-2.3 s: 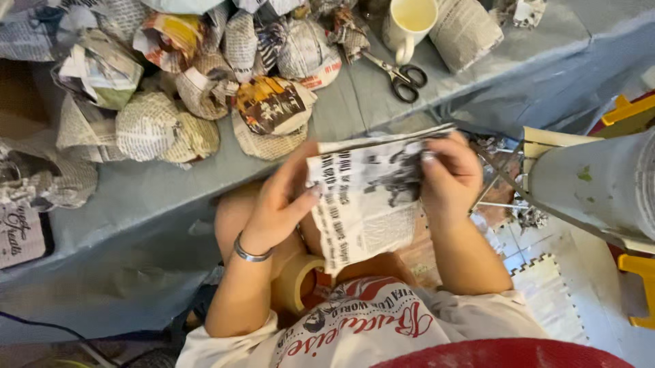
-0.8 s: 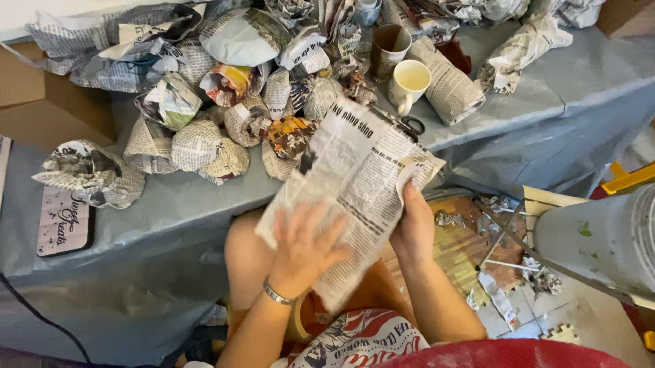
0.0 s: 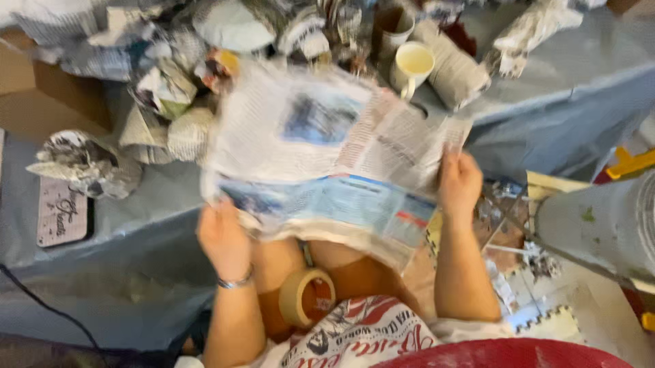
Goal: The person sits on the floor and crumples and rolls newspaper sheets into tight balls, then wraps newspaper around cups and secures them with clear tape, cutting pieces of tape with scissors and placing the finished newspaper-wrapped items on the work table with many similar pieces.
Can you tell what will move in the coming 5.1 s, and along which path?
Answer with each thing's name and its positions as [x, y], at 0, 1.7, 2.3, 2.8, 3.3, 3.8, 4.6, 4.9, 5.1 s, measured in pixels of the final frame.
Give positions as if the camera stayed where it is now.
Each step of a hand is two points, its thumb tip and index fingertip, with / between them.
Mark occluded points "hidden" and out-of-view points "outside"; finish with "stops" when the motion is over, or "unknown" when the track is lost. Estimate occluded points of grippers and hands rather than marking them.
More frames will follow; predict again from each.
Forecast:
newspaper sheet with blue panel: [330, 164] [418, 166] [423, 167] [388, 180] [384, 247] [378, 248] [346, 268] [377, 255] [390, 248]
tall clear glass vase: hidden hidden hidden [598, 150] [407, 264] [388, 273] [382, 286] [387, 259] [402, 256]
roll of clear packing tape: [308, 296] [308, 296] [308, 296] [308, 296] [308, 296] [330, 354] [174, 247] [201, 244] [201, 244]
left hand: [231, 203]/[238, 209] [373, 190]/[378, 188] [376, 180]/[384, 181] [357, 227]/[370, 223] [387, 319]/[393, 307] [346, 360]/[347, 339] [181, 251]/[176, 240] [322, 299]/[314, 274] [373, 319]/[387, 305]

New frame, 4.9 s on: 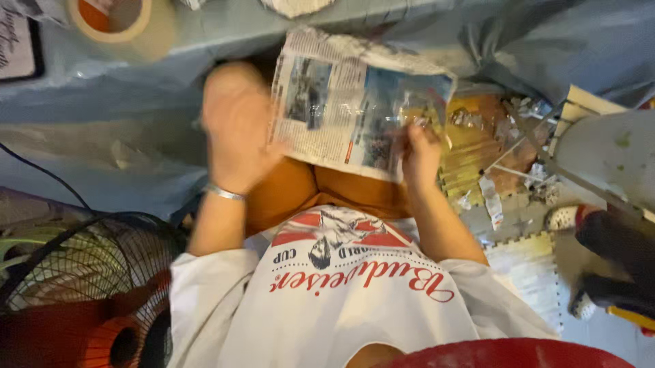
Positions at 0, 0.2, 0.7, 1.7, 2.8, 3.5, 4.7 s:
newspaper sheet with blue panel: [358, 104] [374, 95] [328, 124] [332, 142] [360, 142] [379, 152] [361, 161]
tall clear glass vase: [368, 110] [386, 110] [356, 155] [359, 154] hidden hidden hidden
left hand: [286, 135]/[279, 104] [342, 171]/[359, 155] [326, 171]/[323, 171] [326, 184]/[313, 140] [338, 151]/[331, 118] [377, 162]/[372, 143] [347, 202]/[348, 162]
right hand: [412, 119]/[402, 127] [434, 121]/[410, 136] [385, 182]/[378, 165] [398, 159]/[397, 147] [398, 182]/[411, 169] [413, 201]/[421, 193] [389, 192]/[382, 149]

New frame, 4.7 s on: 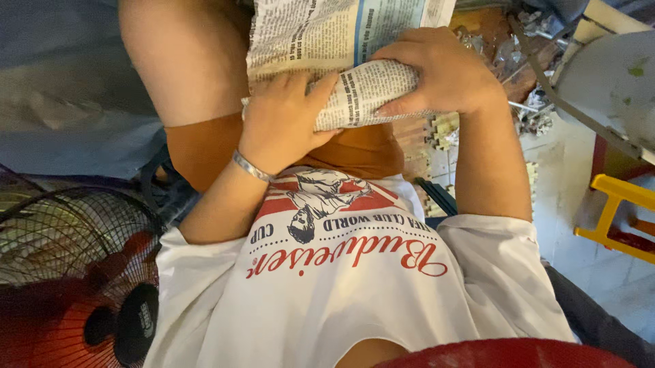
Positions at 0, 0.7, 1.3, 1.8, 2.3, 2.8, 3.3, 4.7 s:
newspaper sheet with blue panel: [353, 72] [342, 65] [356, 84] [367, 63] [370, 77] [369, 46] [369, 68] [356, 126]
left hand: [336, 129]/[336, 72] [334, 106]/[298, 72] [352, 143]/[339, 92] [351, 101]/[349, 46] [355, 105]/[375, 52] [350, 78]/[363, 10] [336, 68]/[369, 20] [341, 167]/[354, 96]
right hand: [388, 114]/[379, 55] [385, 102]/[365, 54] [399, 123]/[371, 69] [392, 109]/[397, 54] [402, 110]/[378, 43] [394, 87]/[404, 6] [404, 101]/[389, 55] [399, 148]/[404, 136]

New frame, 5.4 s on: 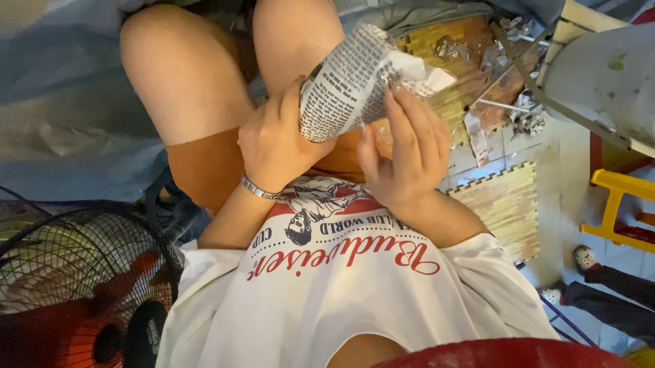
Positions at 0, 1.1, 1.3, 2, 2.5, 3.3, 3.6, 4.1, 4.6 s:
newspaper sheet with blue panel: [353, 87] [334, 129] [336, 129] [355, 148] [352, 187] [319, 79] [366, 17] outside outside
left hand: [331, 125]/[303, 77] [319, 159]/[315, 104] [331, 152]/[318, 104] [338, 177]/[330, 121] [325, 200]/[341, 148] [348, 116]/[364, 110] [344, 69]/[381, 57] outside outside
right hand: [372, 126]/[396, 101] [361, 166]/[340, 142] [359, 156]/[344, 131] [429, 193]/[417, 165] [414, 186]/[383, 169] [357, 163]/[348, 87] [345, 118]/[362, 47] outside [300, 25]/outside

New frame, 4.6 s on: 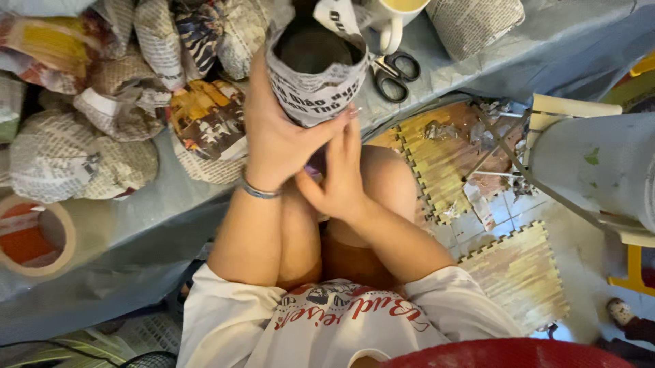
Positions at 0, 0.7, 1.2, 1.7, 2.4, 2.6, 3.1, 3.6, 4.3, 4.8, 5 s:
newspaper sheet with blue panel: [317, 74] [314, 61] [354, 48] [354, 48] [354, 48] hidden hidden hidden hidden hidden hidden
roll of clear packing tape: [39, 234] [39, 234] [39, 234] [92, 233] [273, 198] [273, 196] [270, 206] [262, 202] [264, 217] [277, 210] [258, 210]
left hand: [346, 117]/[286, 46] [339, 112]/[249, 28] [208, 193]/[169, 183] [177, 241]/[139, 241] [329, 256]/[301, 229] [325, 257]/[294, 229] [320, 262]/[298, 243] [325, 249]/[309, 236] [318, 233]/[308, 203] [322, 229]/[317, 203] [319, 231]/[310, 203]
right hand: [297, 166]/[343, 112] [311, 129]/[348, 74] [342, 130]/[377, 92] [330, 186]/[327, 171] [310, 234]/[304, 203] [315, 248]/[304, 237] [314, 228]/[303, 183] [319, 209]/[310, 181] [312, 268]/[303, 245] [327, 245]/[316, 228] [314, 260]/[303, 240]

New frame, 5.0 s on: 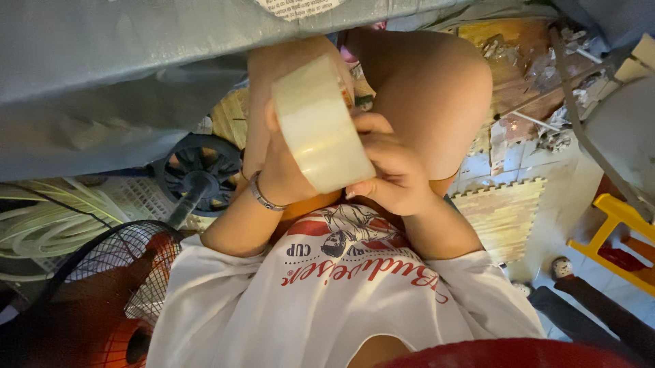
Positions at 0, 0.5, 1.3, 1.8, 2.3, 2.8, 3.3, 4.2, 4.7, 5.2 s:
roll of clear packing tape: [322, 125] [361, 134] [328, 129] [356, 121] [333, 127] [360, 131] [349, 127] [357, 121] [364, 107] [359, 110]
left hand: [358, 156]/[357, 118] [355, 158]/[362, 139] [360, 159]/[360, 123] [354, 155]/[353, 139] [364, 155]/[365, 118] [351, 145]/[363, 127] [354, 159]/[360, 145] [362, 160]/[367, 143] [356, 150]/[358, 143] [355, 157]/[352, 152]
right hand: [351, 193]/[340, 164] [387, 179]/[365, 154] [365, 192]/[352, 171] [394, 165]/[371, 143] [362, 186]/[349, 169] [405, 181]/[380, 148] [383, 190]/[366, 159] [395, 182]/[381, 147] [396, 176]/[386, 125] [395, 177]/[384, 129]

